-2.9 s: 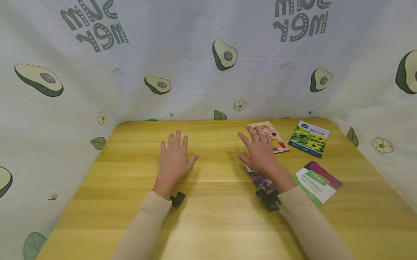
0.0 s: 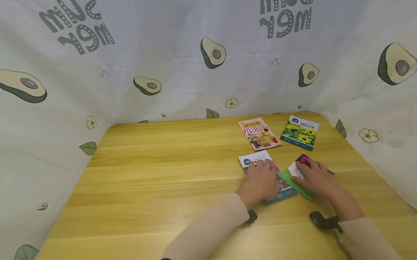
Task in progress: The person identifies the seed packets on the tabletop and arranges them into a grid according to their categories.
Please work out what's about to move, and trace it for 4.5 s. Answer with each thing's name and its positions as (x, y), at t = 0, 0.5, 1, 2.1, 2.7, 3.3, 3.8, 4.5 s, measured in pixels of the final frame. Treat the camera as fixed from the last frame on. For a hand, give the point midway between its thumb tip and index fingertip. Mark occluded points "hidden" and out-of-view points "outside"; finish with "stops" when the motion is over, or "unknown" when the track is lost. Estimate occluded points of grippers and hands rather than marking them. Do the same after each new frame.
purple flower seed packet: (267, 176) (266, 176) (266, 174) (263, 173) (256, 174) (250, 174) (247, 174) (238, 174)
left hand: (287, 178) (284, 182) (286, 184) (283, 184) (276, 185) (269, 183) (266, 183) (257, 184)

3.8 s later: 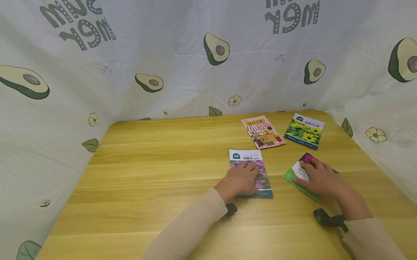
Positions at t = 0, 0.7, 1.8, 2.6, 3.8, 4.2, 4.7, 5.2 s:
purple flower seed packet: (250, 173) (241, 174) (223, 174) hidden (187, 175) (177, 176) (166, 177) (161, 178)
left hand: (269, 182) (260, 183) (241, 184) unknown

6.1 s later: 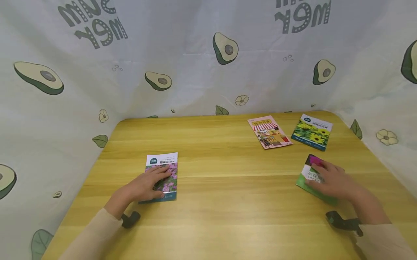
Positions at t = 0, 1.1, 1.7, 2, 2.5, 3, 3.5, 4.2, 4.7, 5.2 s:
right hand: (320, 176) (324, 178) (324, 178) (324, 179) (326, 179) (326, 180) (326, 180) (320, 179) (316, 179) (312, 179)

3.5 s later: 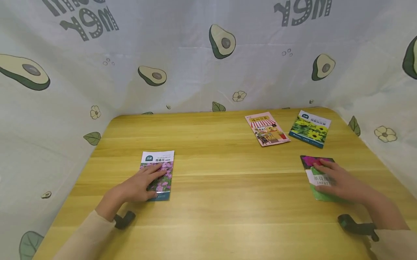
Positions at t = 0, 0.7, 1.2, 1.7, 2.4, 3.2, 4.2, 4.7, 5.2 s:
green, white and magenta packet: (325, 178) (319, 177) (316, 177) (311, 176) (306, 176) (296, 175) (288, 171) stops
right hand: (324, 178) (317, 177) (314, 177) (310, 177) (307, 177) (297, 176) (288, 172) stops

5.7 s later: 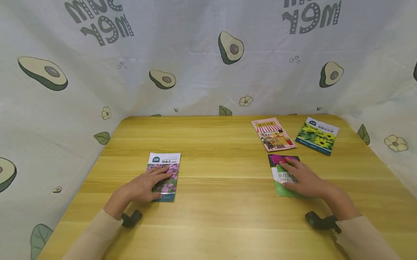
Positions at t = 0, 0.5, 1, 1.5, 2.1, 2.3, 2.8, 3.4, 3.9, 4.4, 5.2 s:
green, white and magenta packet: (289, 176) (287, 175) (287, 175) (286, 175) (280, 173) (278, 172) (274, 172) (266, 170) (262, 169) (259, 170) (258, 169)
right hand: (289, 176) (287, 175) (287, 175) (286, 175) (281, 174) (278, 173) (273, 172) (267, 170) (263, 170) (260, 172) (257, 170)

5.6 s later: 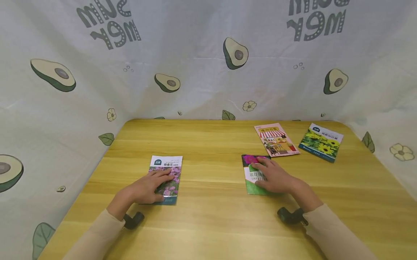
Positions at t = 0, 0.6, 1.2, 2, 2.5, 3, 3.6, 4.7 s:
purple flower seed packet: (163, 179) (163, 179) (163, 179) (163, 179) (164, 179) (165, 178) hidden (171, 178)
green, white and magenta packet: (259, 175) (254, 174) (252, 174) (242, 175) (237, 176) (233, 177) (227, 178) (217, 180)
right hand: (261, 176) (256, 175) (252, 175) (243, 175) (238, 177) (235, 178) (228, 179) (218, 182)

